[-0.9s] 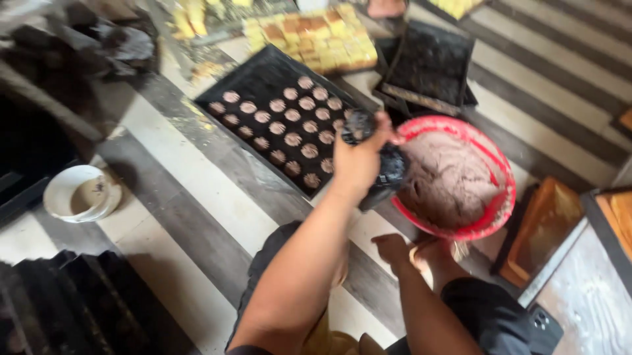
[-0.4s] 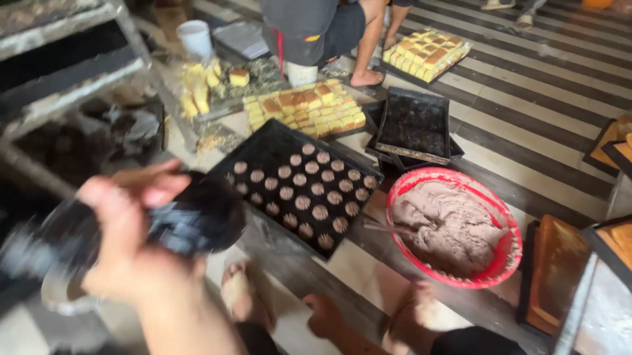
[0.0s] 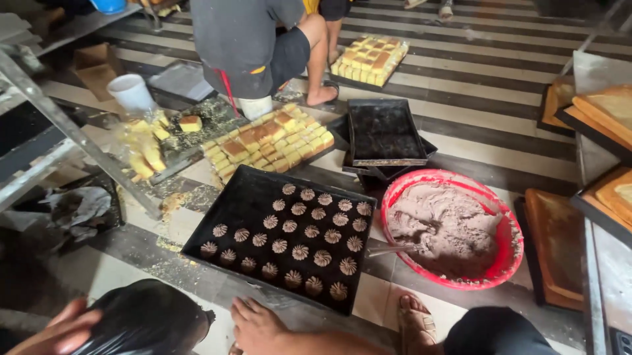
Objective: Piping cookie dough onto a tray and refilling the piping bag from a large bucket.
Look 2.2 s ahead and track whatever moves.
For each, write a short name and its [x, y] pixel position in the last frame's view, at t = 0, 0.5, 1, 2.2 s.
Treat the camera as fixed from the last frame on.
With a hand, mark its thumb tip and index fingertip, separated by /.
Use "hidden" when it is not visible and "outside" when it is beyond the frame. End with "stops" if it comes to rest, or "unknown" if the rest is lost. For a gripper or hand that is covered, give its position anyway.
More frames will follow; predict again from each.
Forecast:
black plastic piping bag: [143, 319] [126, 289] [157, 242] [153, 267]
black baking tray with piped cookies: [284, 235] [295, 224] [304, 216] [292, 229]
left hand: [34, 318]/[63, 305] [73, 311]/[72, 288] [50, 233]/[120, 218] [143, 254]/[159, 240]

